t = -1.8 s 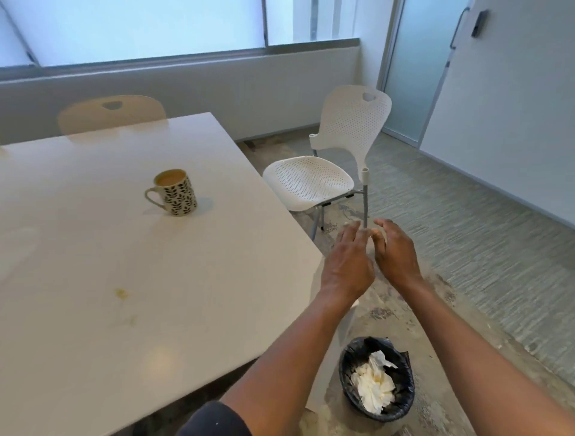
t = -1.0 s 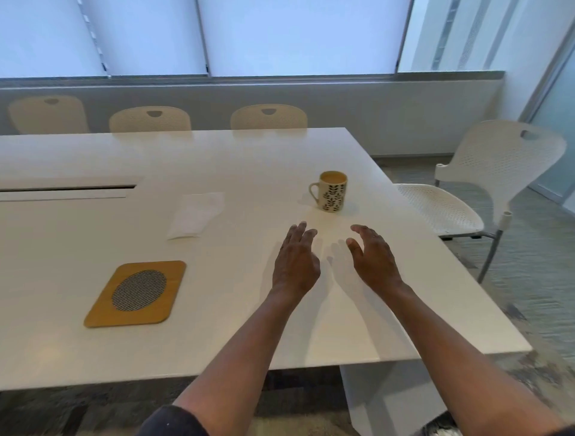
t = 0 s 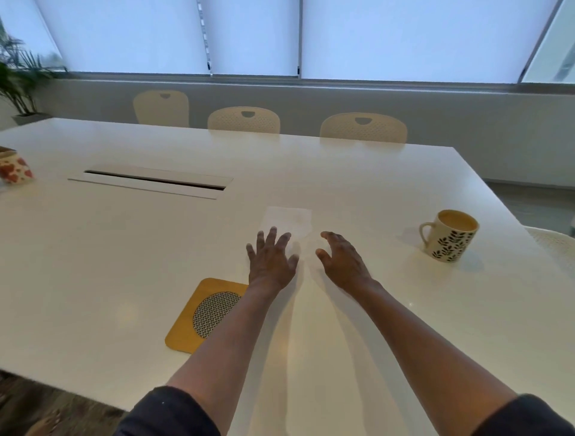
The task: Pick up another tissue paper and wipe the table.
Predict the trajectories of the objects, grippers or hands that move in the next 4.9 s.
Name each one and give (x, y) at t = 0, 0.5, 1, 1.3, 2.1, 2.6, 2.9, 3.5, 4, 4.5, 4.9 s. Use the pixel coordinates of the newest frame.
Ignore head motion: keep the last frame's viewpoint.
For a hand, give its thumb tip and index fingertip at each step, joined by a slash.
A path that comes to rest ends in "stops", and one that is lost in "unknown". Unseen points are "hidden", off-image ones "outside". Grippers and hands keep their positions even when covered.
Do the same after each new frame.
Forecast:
white tissue paper: (287, 223) (285, 223) (293, 223) (340, 239) (402, 297) (398, 295) (394, 322) (404, 352) (438, 328) (449, 289) (384, 282)
left hand: (295, 254)/(286, 233) (293, 241)/(287, 229) (294, 237)/(294, 226) (338, 247)/(340, 232) (399, 315)/(396, 295) (341, 295)/(335, 276) (340, 295)/(335, 277) (339, 297)/(335, 277) (340, 298)/(335, 278) (347, 297)/(336, 278) (344, 296)/(336, 277)
right hand: (319, 249)/(323, 233) (299, 237)/(304, 220) (314, 226)/(313, 214) (352, 225)/(352, 215) (405, 297)/(423, 282) (375, 313)/(381, 289) (388, 343)/(380, 314) (423, 379)/(403, 344) (472, 338)/(452, 315) (479, 290)/(471, 285) (404, 300)/(401, 285)

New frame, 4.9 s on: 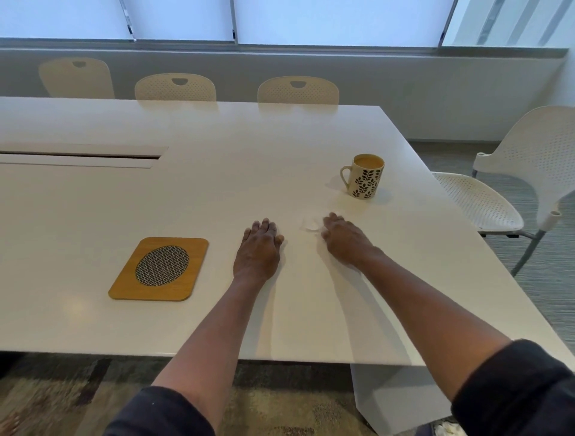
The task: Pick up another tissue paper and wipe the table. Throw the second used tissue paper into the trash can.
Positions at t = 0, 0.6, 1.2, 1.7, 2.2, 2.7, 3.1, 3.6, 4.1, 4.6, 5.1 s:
white tissue paper: (316, 225) (331, 261) (368, 229) (315, 268) (360, 276) (441, 279) (563, 296) outside outside outside outside
left hand: (276, 235)/(270, 222) (273, 234)/(270, 224) (275, 238)/(269, 225) (275, 238)/(270, 224) (325, 249)/(333, 237) (453, 295)/(448, 262) (570, 313)/(558, 299) outside outside (554, 420)/(552, 408) (552, 421)/(552, 407)
right hand: (326, 231)/(325, 221) (337, 281)/(328, 255) (373, 241)/(371, 222) (333, 276)/(319, 276) (375, 285)/(367, 280) (456, 280)/(459, 273) (573, 307)/outside outside outside outside outside

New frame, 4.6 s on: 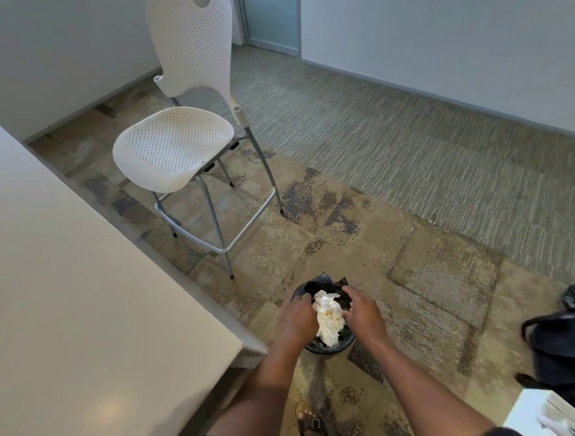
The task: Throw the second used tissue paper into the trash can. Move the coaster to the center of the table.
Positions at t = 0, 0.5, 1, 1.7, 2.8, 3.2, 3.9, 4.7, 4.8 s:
left hand: (310, 311)/(309, 296) (308, 314)/(307, 296) (310, 280)/(305, 239) (90, 289)/(9, 240) unknown
right hand: (343, 315)/(345, 289) (348, 303)/(353, 286) (336, 251)/(344, 236) (125, 254)/(141, 218) outside unknown

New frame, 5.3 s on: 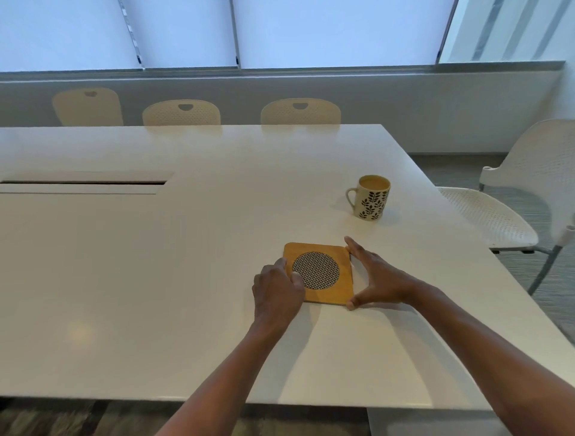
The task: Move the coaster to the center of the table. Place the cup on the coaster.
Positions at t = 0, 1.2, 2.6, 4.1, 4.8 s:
leaf-patterned mug with yellow interior: (371, 197) (371, 197) (372, 196) (341, 207) (317, 247)
left hand: (293, 270)/(281, 256) (296, 294)/(277, 267) (347, 197)/(341, 189) (311, 208)/(314, 207) (283, 247)/(288, 247)
right hand: (346, 309)/(346, 238) (344, 295)/(349, 257) (367, 213)/(387, 187) (332, 222)/(350, 195) (305, 266)/(328, 231)

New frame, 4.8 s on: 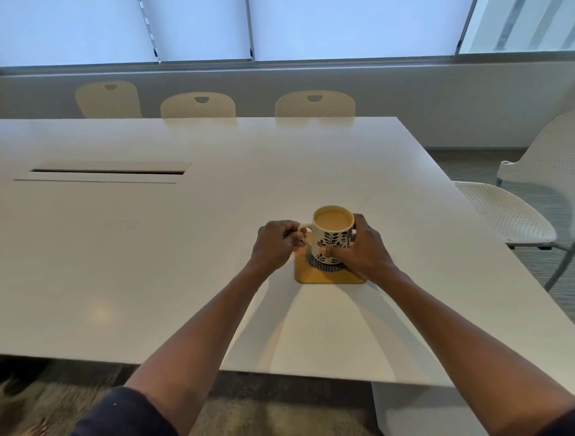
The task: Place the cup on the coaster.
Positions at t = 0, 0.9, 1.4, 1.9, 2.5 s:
left hand: (299, 234)/(303, 234) (295, 236)/(299, 235) (296, 238)/(300, 237) (294, 256)/(295, 244) (295, 254)/(288, 225)
right hand: (320, 251)/(343, 220) (315, 253)/(339, 223) (317, 255)/(340, 224) (326, 266)/(340, 240) (336, 255)/(356, 228)

